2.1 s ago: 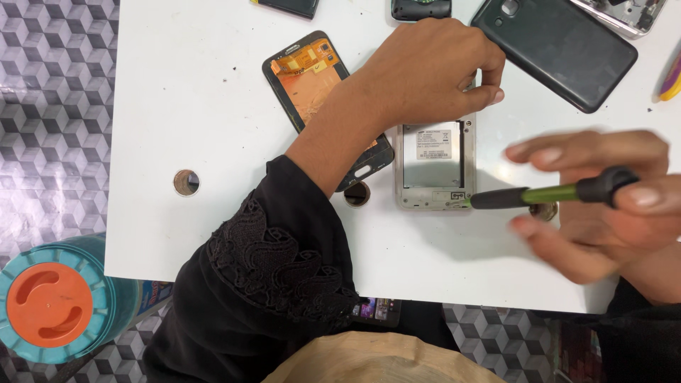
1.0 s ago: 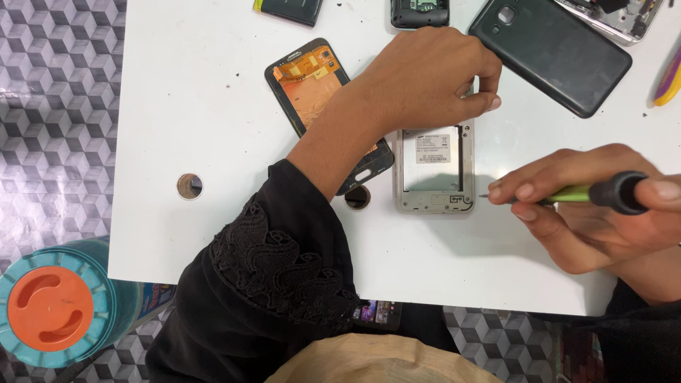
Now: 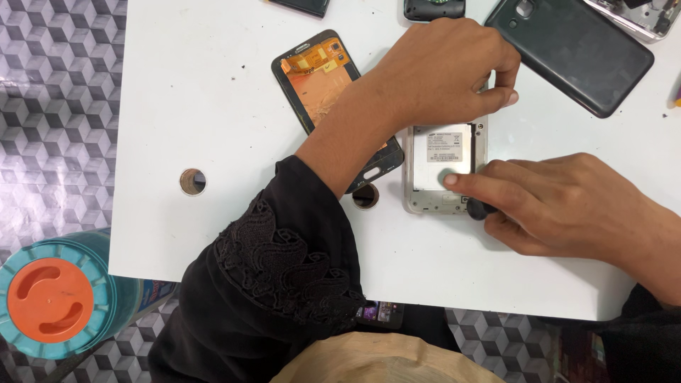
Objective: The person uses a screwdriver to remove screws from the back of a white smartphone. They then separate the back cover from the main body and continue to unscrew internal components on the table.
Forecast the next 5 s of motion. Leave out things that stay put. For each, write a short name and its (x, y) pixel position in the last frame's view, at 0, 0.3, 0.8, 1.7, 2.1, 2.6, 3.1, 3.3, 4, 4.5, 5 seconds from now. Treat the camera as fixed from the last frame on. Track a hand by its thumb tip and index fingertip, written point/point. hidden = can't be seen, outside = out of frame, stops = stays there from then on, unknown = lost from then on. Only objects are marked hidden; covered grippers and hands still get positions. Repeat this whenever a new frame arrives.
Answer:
green and black screwdriver: (481, 209) (478, 216) (474, 220) (461, 220) (460, 217) (464, 216) (460, 222) (462, 218) (461, 213) (478, 216) (470, 208)
black phone back cover: (569, 48) (569, 48) (577, 47) (594, 54) (612, 14) (605, 78) stops
left hand: (509, 95)/(493, 91) (510, 95)/(494, 91) (509, 55)/(514, 24) (511, 56)/outside (514, 24)/outside (529, 122)/(544, 63) (529, 123)/(543, 59) (533, 124)/(546, 61) (533, 122)/(546, 64) stops
right hand: (495, 212)/(453, 170) (490, 221)/(445, 180) (488, 224)/(441, 188) (484, 221)/(437, 190) (489, 219)/(437, 186) (491, 221)/(442, 183) (485, 219)/(434, 195) (483, 220)/(434, 192) (487, 216)/(435, 179) (493, 217)/(491, 192) (481, 214)/(482, 190)

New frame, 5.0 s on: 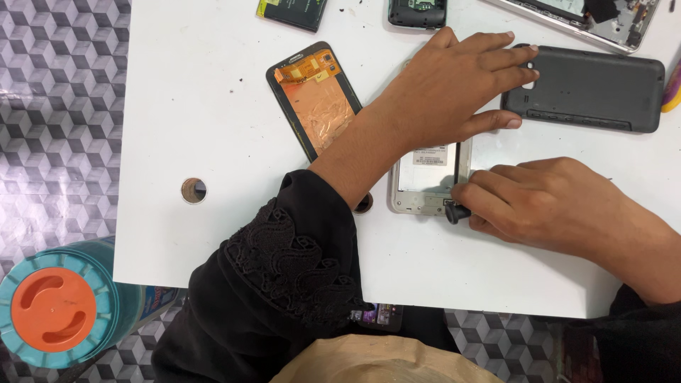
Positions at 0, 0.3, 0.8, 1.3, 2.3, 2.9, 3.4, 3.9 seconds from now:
green and black screwdriver: (462, 212) (464, 214) (465, 207) (469, 209) (469, 210) (474, 212) (464, 213) (483, 198)

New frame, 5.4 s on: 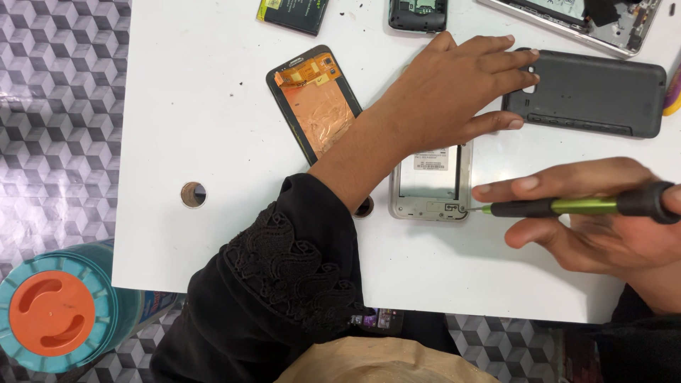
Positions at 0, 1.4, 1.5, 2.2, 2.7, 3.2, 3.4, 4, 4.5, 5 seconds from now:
green and black screwdriver: (575, 205) (558, 224) (556, 222) (555, 208) (483, 212) (461, 226) (461, 230) (470, 224) (474, 223) (485, 219)
left hand: (519, 127)/(527, 77) (519, 128)/(530, 79) (520, 129)/(529, 79) (521, 129)/(530, 80) (522, 128)/(530, 79) (522, 129)/(530, 79) (524, 128)/(531, 78) (518, 133)/(535, 80) (520, 133)/(536, 86) (523, 136)/(538, 87)
right hand: (527, 249)/(531, 192) (520, 248)/(564, 213) (519, 236)/(587, 212) (529, 226)/(504, 203) (481, 224)/(452, 188) (473, 232)/(434, 189) (467, 239)/(435, 191) (476, 232)/(461, 176) (486, 233)/(476, 182) (499, 231)/(490, 184)

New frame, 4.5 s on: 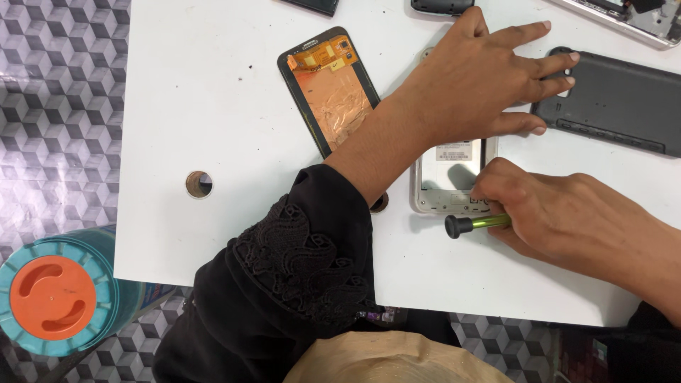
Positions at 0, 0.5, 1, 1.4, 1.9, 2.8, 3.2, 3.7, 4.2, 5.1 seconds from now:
green and black screwdriver: (488, 221) (499, 217) (495, 229) (490, 227) (520, 231) (502, 239) (499, 209) (490, 218) (509, 197) (598, 210)
right hand: (500, 231)/(493, 179) (512, 230)/(505, 181) (498, 237)/(485, 187) (492, 231)/(483, 182) (513, 224)/(502, 201) (511, 221)/(507, 203) (509, 215)/(503, 196) (496, 222)/(504, 193) (515, 203)/(521, 179) (564, 229)/(552, 209)

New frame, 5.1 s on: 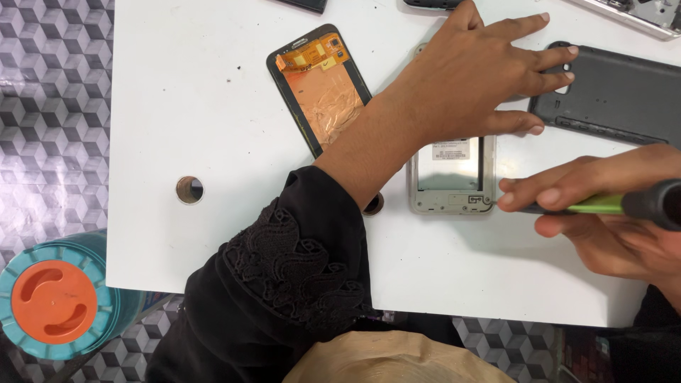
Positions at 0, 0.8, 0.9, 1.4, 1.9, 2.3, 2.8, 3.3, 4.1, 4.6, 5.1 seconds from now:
green and black screwdriver: (594, 205) (581, 214) (585, 221) (595, 198) (593, 202) (592, 216) (625, 215) (492, 194) (463, 198) (470, 198) (535, 202)
right hand: (559, 226)/(546, 205) (538, 237)/(554, 197) (534, 234)/(564, 194) (546, 218)/(561, 175) (537, 227)/(541, 181) (522, 235)/(534, 195) (569, 206)/(570, 202) (500, 219)/(479, 164) (497, 222)/(465, 170) (499, 218)/(474, 170) (524, 197)/(518, 165)

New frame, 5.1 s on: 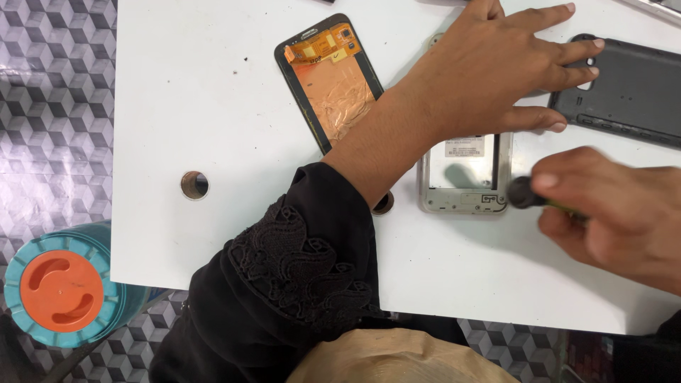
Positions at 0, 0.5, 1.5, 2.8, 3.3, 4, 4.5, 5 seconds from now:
green and black screwdriver: (551, 203) (508, 205) (492, 205) (566, 163) (572, 163) (559, 178) (575, 164) outside
left hand: (560, 129)/(583, 73) (557, 130)/(582, 73) (560, 127)/(585, 70) (550, 132)/(583, 75) (544, 127)/(587, 73) (560, 117)/(577, 72) stops
right hand: (540, 198)/(535, 165) (517, 216)/(486, 165) (510, 221)/(487, 166) (549, 185)/(539, 134) (545, 187)/(527, 120) (541, 201)/(506, 131) (556, 175)/(544, 135) (642, 76)/(641, 71)

